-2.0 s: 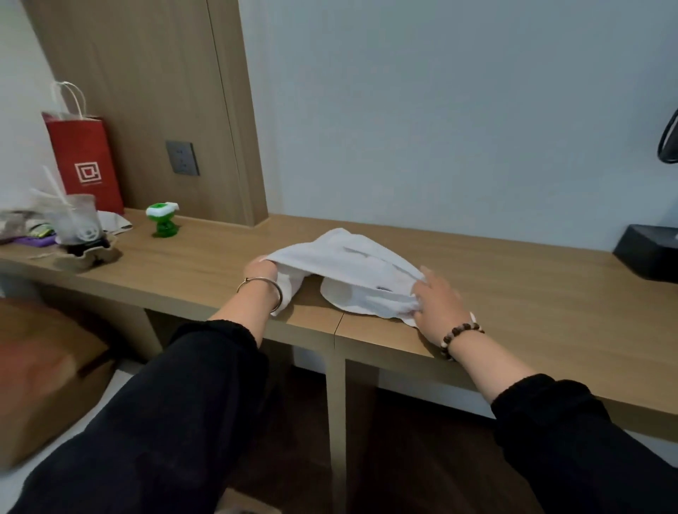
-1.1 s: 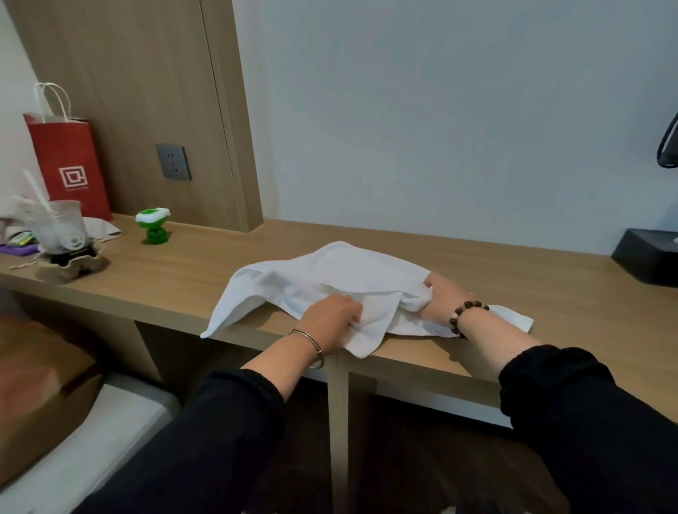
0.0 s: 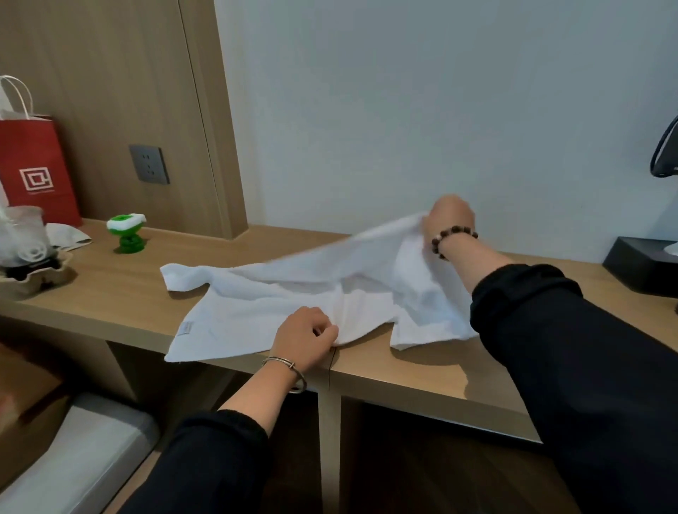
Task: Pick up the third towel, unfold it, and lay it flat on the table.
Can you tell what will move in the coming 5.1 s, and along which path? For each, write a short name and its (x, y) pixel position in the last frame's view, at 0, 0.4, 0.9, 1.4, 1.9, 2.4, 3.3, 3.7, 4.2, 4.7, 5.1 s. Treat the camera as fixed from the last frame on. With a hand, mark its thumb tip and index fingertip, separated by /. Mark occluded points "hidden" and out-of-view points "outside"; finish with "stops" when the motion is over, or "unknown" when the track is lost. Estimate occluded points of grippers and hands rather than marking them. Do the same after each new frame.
white towel: (339, 291) (341, 296) (369, 294) (378, 299) (385, 302) (387, 301) (386, 300) (390, 301) (399, 304) (388, 303) (386, 307)
left hand: (333, 327)/(327, 339) (330, 320)/(320, 344) (336, 314)/(331, 307) (376, 305)/(363, 305) (393, 329)/(392, 302) (396, 329)/(391, 301) (401, 328)/(391, 301) (396, 325)/(386, 300) (380, 324)/(375, 301) (319, 298)/(309, 300) (339, 274)/(332, 263)
right hand: (437, 222)/(430, 227) (377, 311)/(389, 296) (458, 299)/(454, 278) (437, 297)/(438, 309) (444, 283)/(444, 287) (425, 288)/(435, 270) (507, 301)/(527, 289) (490, 326)/(501, 309) (452, 332)/(455, 311) (410, 305)/(417, 291) (382, 274)/(385, 269)

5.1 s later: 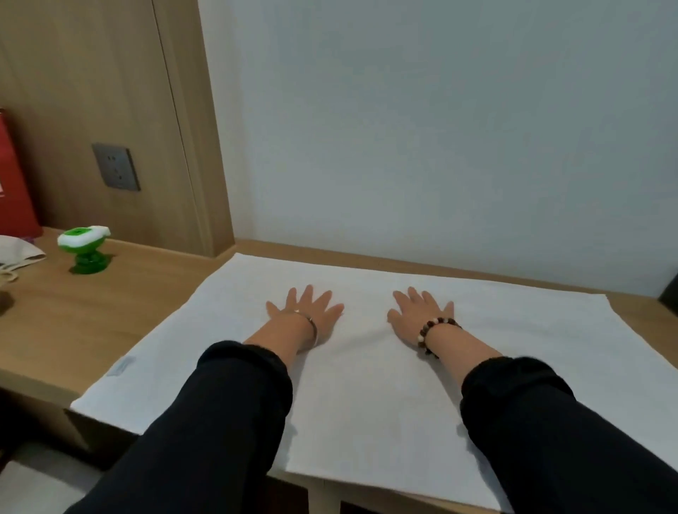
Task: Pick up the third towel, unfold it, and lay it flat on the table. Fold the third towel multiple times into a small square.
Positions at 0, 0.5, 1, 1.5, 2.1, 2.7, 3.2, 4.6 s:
white towel: (397, 350) (389, 344) (407, 356) (385, 351) (478, 378) (497, 410) (421, 419) (428, 419)
left hand: (340, 308)/(331, 292) (331, 297)/(318, 277) (250, 336)/(251, 313) (129, 361)/(95, 384) (395, 400)/(385, 387) (326, 370)/(331, 360) (346, 372)/(343, 339) (388, 359)/(378, 327)
right hand: (393, 309)/(396, 300) (404, 305)/(412, 286) (348, 318)/(359, 298) (310, 357)/(324, 327) (489, 326)/(482, 303) (407, 373)/(443, 394) (404, 341)/(401, 331) (500, 353)/(549, 398)

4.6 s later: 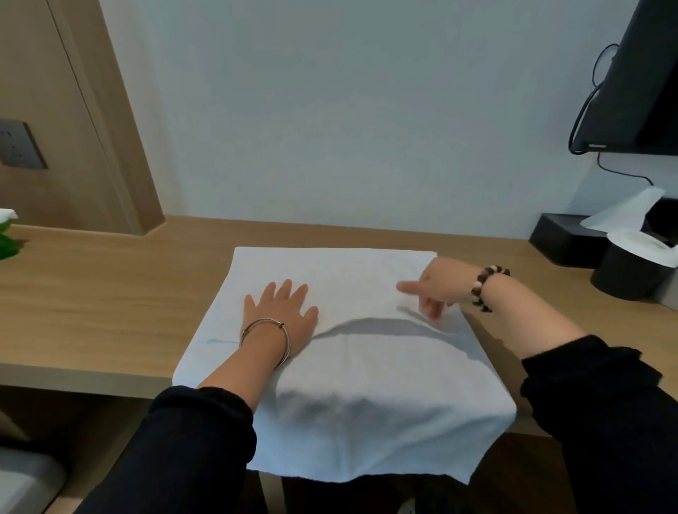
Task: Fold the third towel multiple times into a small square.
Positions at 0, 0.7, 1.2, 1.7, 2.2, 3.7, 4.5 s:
white towel: (344, 344) (343, 344) (342, 349) (333, 334) (327, 310) (334, 333) (327, 285)
left hand: (311, 303)/(303, 279) (309, 303)/(303, 279) (307, 338)/(305, 301) (292, 304)/(287, 278) (286, 262)/(284, 253) (235, 346)/(252, 336) (277, 309)/(274, 285)
right hand: (394, 283)/(430, 313) (412, 262)/(427, 247) (356, 324)/(370, 290) (344, 308)/(355, 277) (346, 259)/(352, 246) (431, 332)/(416, 315) (424, 280)/(393, 257)

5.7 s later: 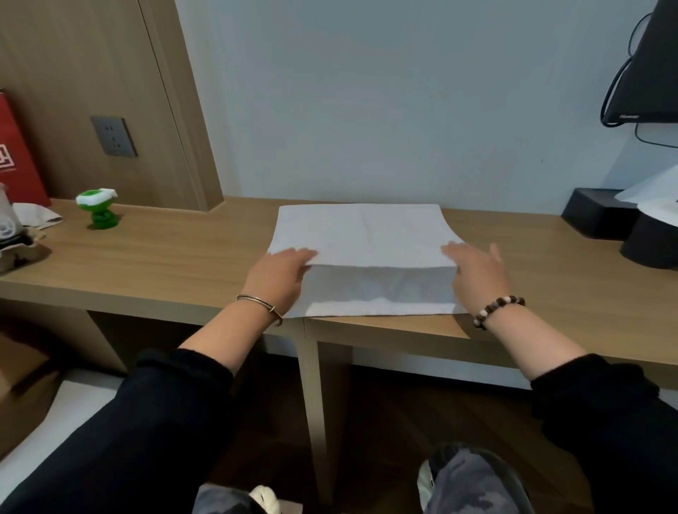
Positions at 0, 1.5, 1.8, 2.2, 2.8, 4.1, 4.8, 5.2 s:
left hand: (302, 261)/(315, 247) (300, 296)/(329, 277) (315, 297)/(326, 277) (305, 298)/(317, 296) (360, 298)/(362, 303) (390, 292)/(390, 272) stops
right hand: (470, 268)/(443, 242) (442, 294)/(405, 272) (438, 294)/(407, 287) (418, 300)/(409, 296) (404, 301)/(395, 303) (485, 282)/(507, 302) (485, 294)/(495, 303) (492, 298)/(498, 310)

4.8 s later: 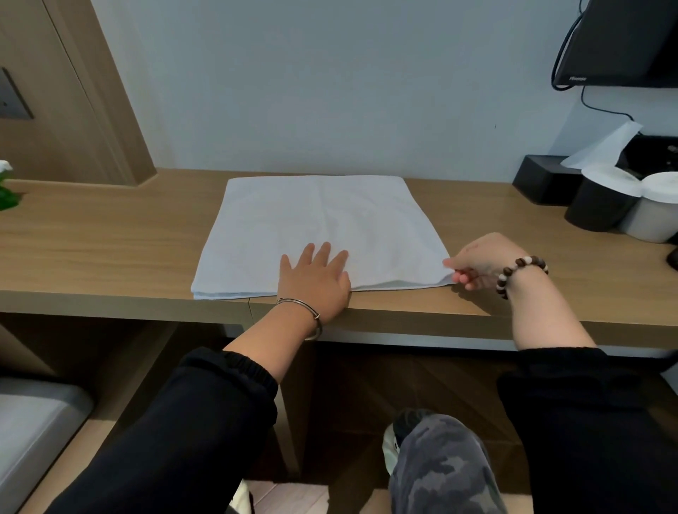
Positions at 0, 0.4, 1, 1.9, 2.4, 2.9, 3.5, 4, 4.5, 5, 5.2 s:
white towel: (321, 230) (321, 229) (319, 230) (321, 230) (319, 230) (323, 230) (330, 231) (329, 231) (340, 246) (341, 254) (340, 254)
left hand: (343, 268)/(344, 245) (342, 268)/(344, 245) (342, 269)/(344, 246) (294, 295)/(300, 292) (329, 254)/(325, 234) (324, 266)/(315, 240) (199, 267)/(208, 267) (200, 282)/(194, 285) (277, 259)/(289, 241) (284, 267)/(286, 241) (282, 263)/(288, 239)
right hand: (441, 265)/(450, 273) (447, 268)/(453, 281) (442, 268)/(453, 279) (452, 270)/(454, 278) (453, 269)/(457, 279) (359, 235)/(357, 214) (344, 248)/(349, 231) (346, 249)/(350, 231) (338, 256)/(356, 273) (352, 233)/(356, 218) (370, 236)/(371, 219)

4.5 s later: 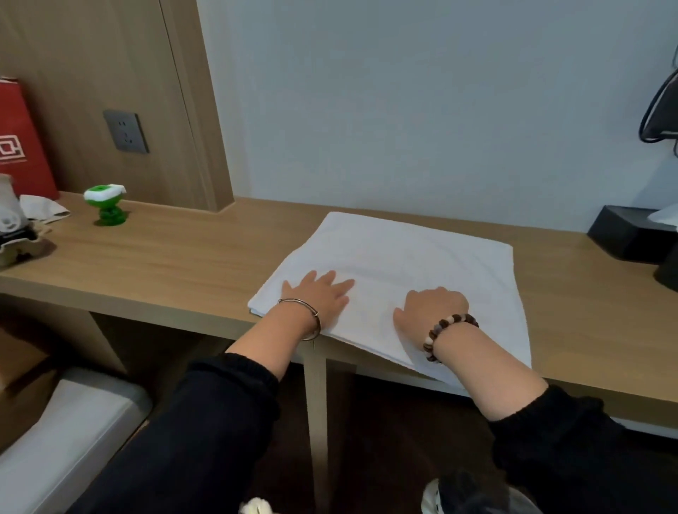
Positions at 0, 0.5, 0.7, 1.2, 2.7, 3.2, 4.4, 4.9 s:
white towel: (403, 286) (401, 294) (399, 293) (406, 280) (387, 292) (389, 292) (378, 277) (374, 279)
left hand: (340, 292)/(352, 276) (346, 301)/(349, 276) (344, 297)/(350, 274) (348, 258)/(348, 238) (355, 282)/(350, 260) (365, 283)/(358, 256) (367, 277)/(351, 256) (317, 278)/(300, 260)
right hand: (402, 297)/(418, 316) (414, 274)/(417, 259) (432, 278)/(432, 260) (400, 279)/(415, 263) (449, 261)/(454, 249) (416, 258)/(415, 244) (393, 277)/(395, 258) (433, 280)/(438, 263)

